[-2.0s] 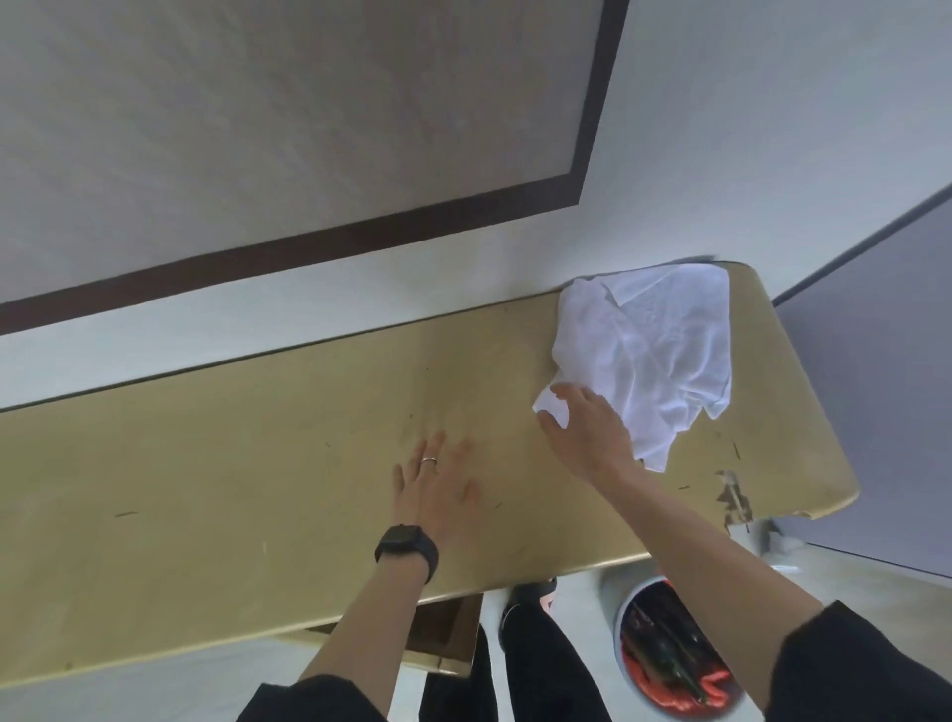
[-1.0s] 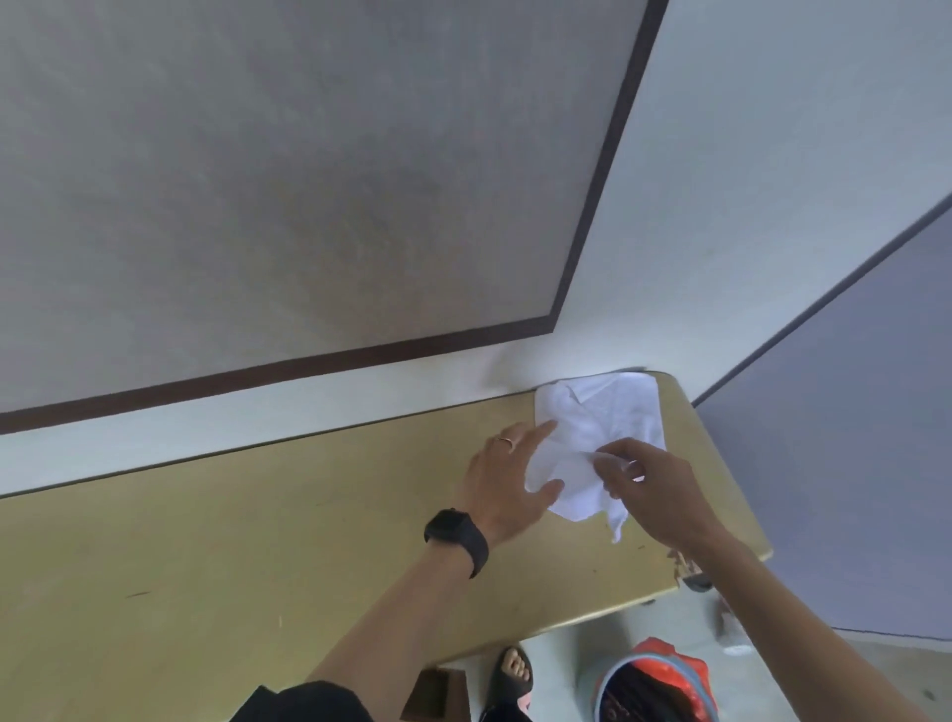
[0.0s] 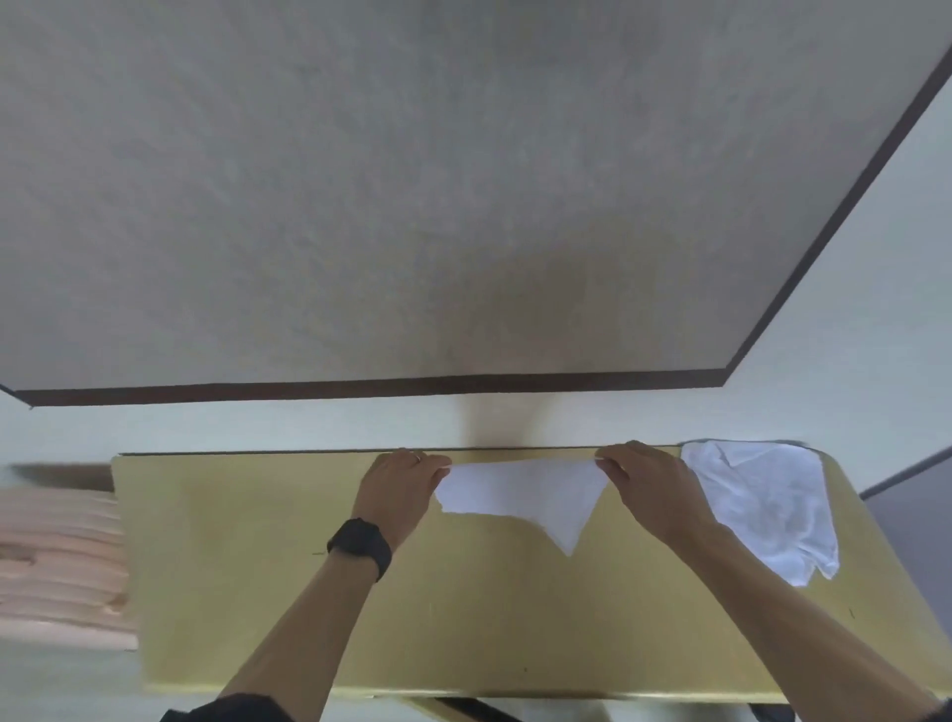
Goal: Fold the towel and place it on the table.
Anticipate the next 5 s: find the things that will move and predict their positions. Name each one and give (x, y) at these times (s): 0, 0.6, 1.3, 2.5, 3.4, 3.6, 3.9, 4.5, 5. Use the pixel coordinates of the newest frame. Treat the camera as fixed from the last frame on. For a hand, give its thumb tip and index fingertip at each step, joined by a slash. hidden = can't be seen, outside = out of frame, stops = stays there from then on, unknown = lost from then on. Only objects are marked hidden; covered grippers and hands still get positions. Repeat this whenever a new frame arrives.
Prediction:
small white towel: (525, 493) (511, 562) (519, 617) (516, 609) (499, 616) (503, 595) (496, 583) (508, 589) (505, 601)
left hand: (436, 470)/(443, 468) (445, 657)/(454, 635) (448, 599)/(452, 598) (487, 566)/(488, 565) (462, 575)/(463, 580) (454, 604)/(460, 608) (462, 612)/(463, 615) (458, 678)/(485, 666) (470, 659)/(474, 653)
right hand: (605, 458)/(601, 457) (606, 613)/(604, 611) (591, 595)/(588, 594) (549, 569)/(546, 568) (524, 556)/(516, 553) (486, 544)/(489, 543) (504, 568)/(495, 557) (555, 682)/(537, 638) (540, 661)/(528, 650)

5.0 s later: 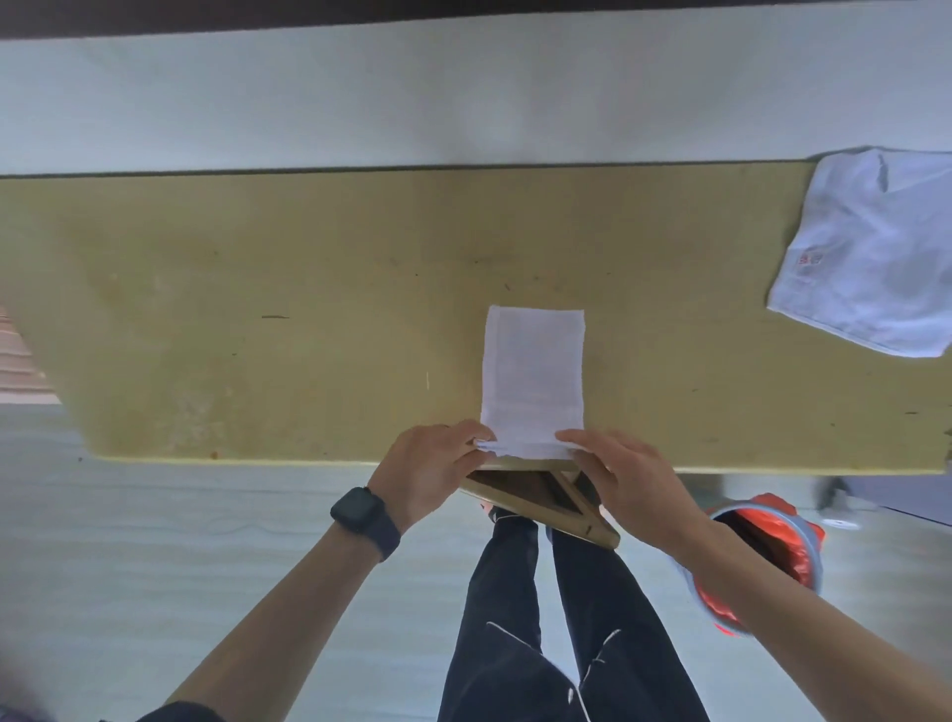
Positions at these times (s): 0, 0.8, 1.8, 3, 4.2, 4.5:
small white towel: (533, 383) (537, 352) (537, 346) (531, 423) hidden hidden
left hand: (485, 446)/(489, 437) (494, 309)/(499, 304) (529, 356)/(521, 310) (501, 395)/(486, 390) unknown
right hand: (576, 449)/(559, 435) (583, 311)/(582, 316) (556, 348)/(564, 309) (566, 401)/(578, 397) unknown

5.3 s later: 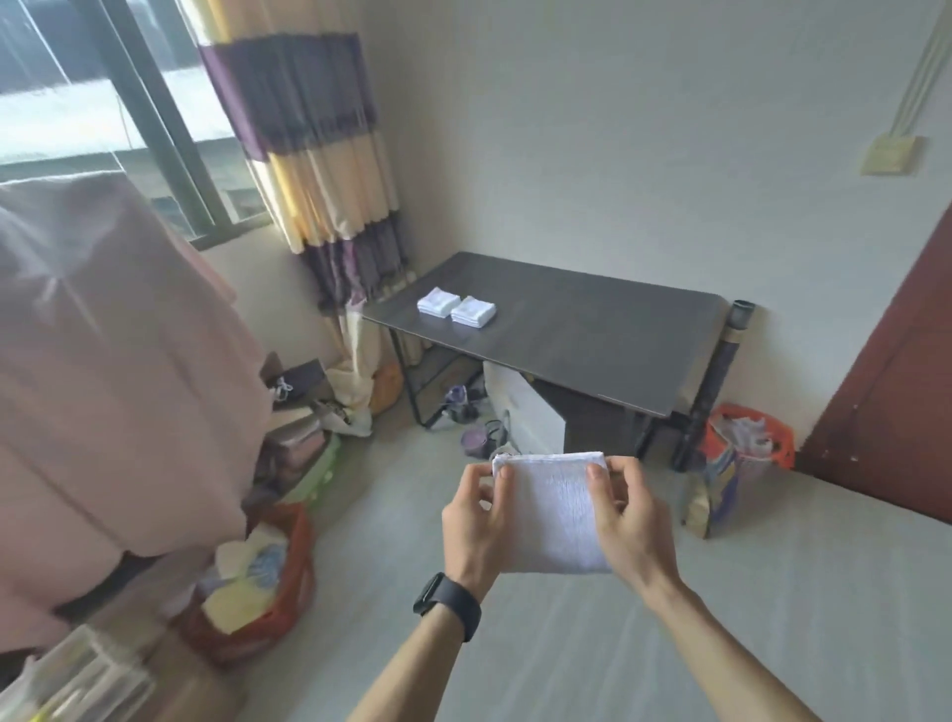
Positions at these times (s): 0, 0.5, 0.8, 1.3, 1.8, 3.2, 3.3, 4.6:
small white towel: (549, 512) (456, 340) (422, 313) (406, 295) (424, 286) (435, 297) (436, 299) hidden
left hand: (506, 467)/(508, 486) (425, 316)/(431, 331) (398, 295)/(402, 308) (391, 280)/(393, 290) (415, 272)/(415, 282) (434, 300)/(439, 292) (434, 300)/(440, 294) (497, 295)/(518, 286)
right hand: (593, 472)/(594, 482) (481, 310)/(483, 320) (444, 289)/(445, 297) (425, 282)/(425, 286) (442, 279)/(442, 284) (442, 292)/(453, 294) (442, 293)/(454, 296) (488, 306)/(503, 310)

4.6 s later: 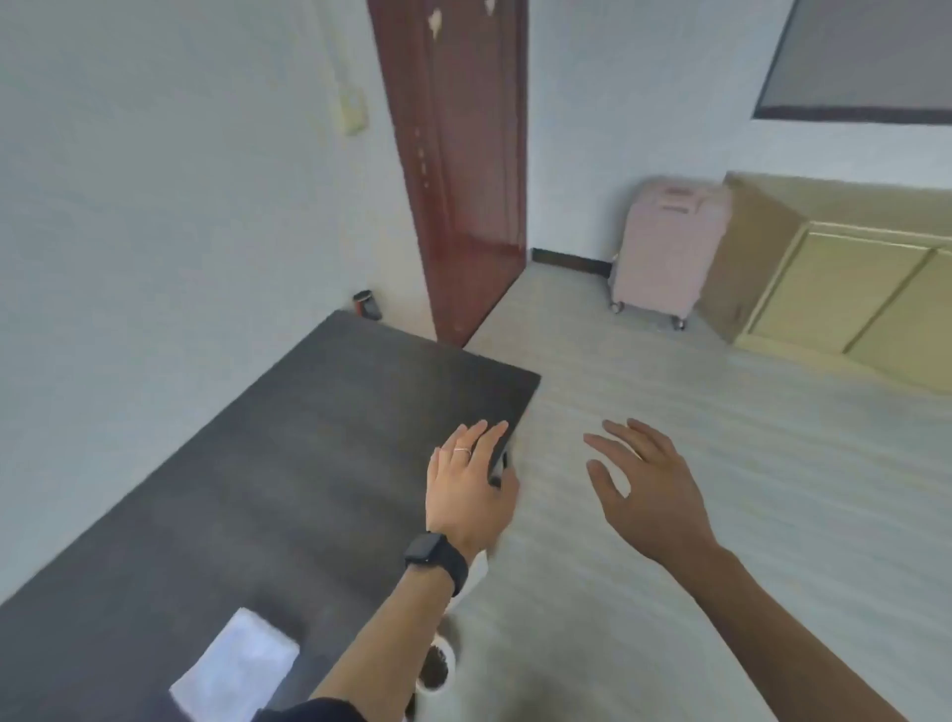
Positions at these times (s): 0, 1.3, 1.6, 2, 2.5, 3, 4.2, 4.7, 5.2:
left hand: (509, 466)/(500, 421) outside outside outside outside outside outside outside outside
right hand: (596, 463)/(590, 442) outside outside outside outside outside outside outside outside

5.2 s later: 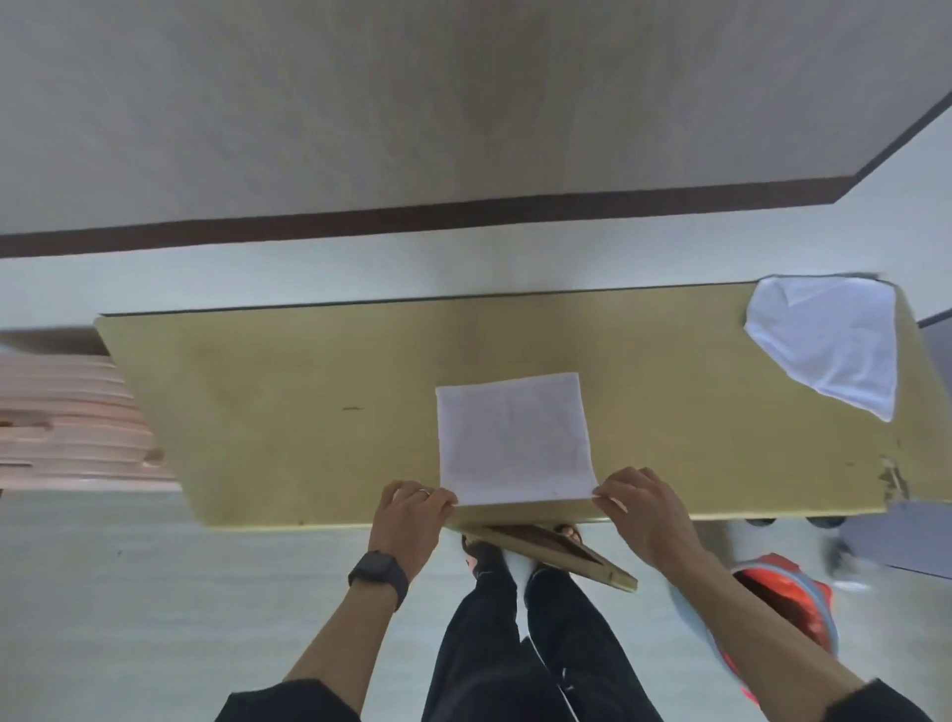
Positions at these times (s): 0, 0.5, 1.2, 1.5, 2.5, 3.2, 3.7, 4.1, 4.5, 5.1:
left hand: (445, 509)/(447, 516) (438, 454)/(446, 454) (440, 415)/(445, 415) (440, 416)/(443, 416) (540, 448)/(541, 410) (482, 468)/(487, 447) (492, 497)/(492, 474) (476, 503)/(490, 513) (494, 475)/(496, 467) (485, 381)/(484, 381)
right hand: (601, 502)/(598, 500) (589, 444)/(582, 441) (575, 400)/(569, 397) (575, 396)/(569, 394) (582, 450)/(594, 444) (526, 395)/(529, 374) (536, 520)/(540, 472) (554, 522)/(541, 505) (546, 477)/(537, 471) (547, 385)/(548, 387)

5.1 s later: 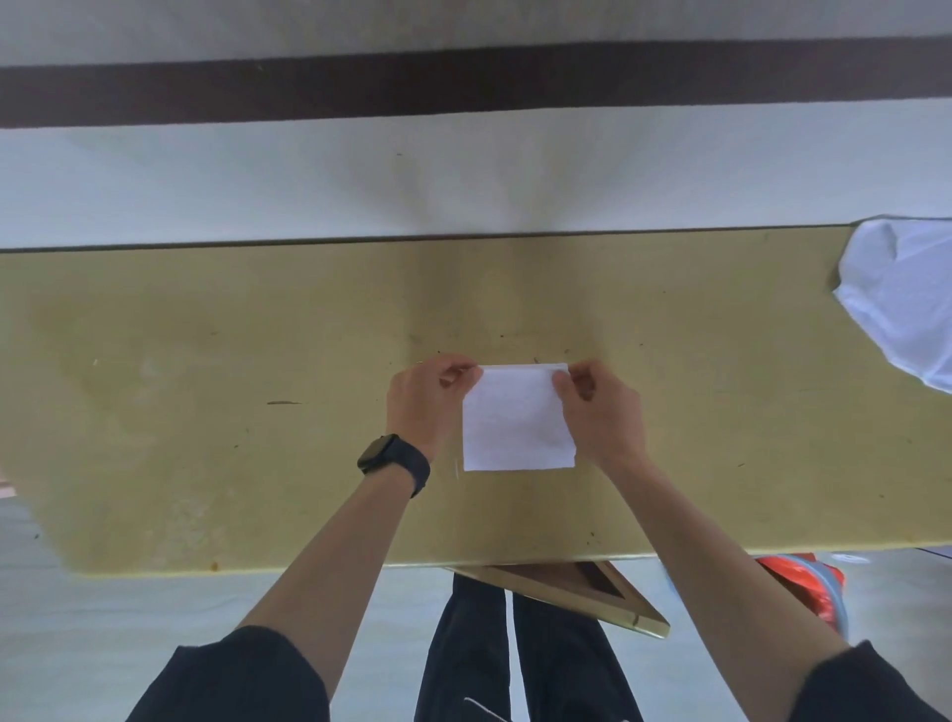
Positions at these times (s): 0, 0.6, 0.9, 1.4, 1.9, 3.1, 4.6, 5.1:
small white towel: (518, 417) (519, 413) (514, 414) (513, 505) (511, 508) hidden hidden hidden
left hand: (476, 365)/(475, 364) (492, 409)/(484, 372) (506, 424)/(493, 370) (496, 515)/(480, 457) (477, 486)/(459, 490) unknown
right hand: (565, 372)/(566, 374) (554, 405)/(563, 384) (531, 426)/(553, 376) (531, 525)/(555, 470) (540, 492)/(557, 482) unknown

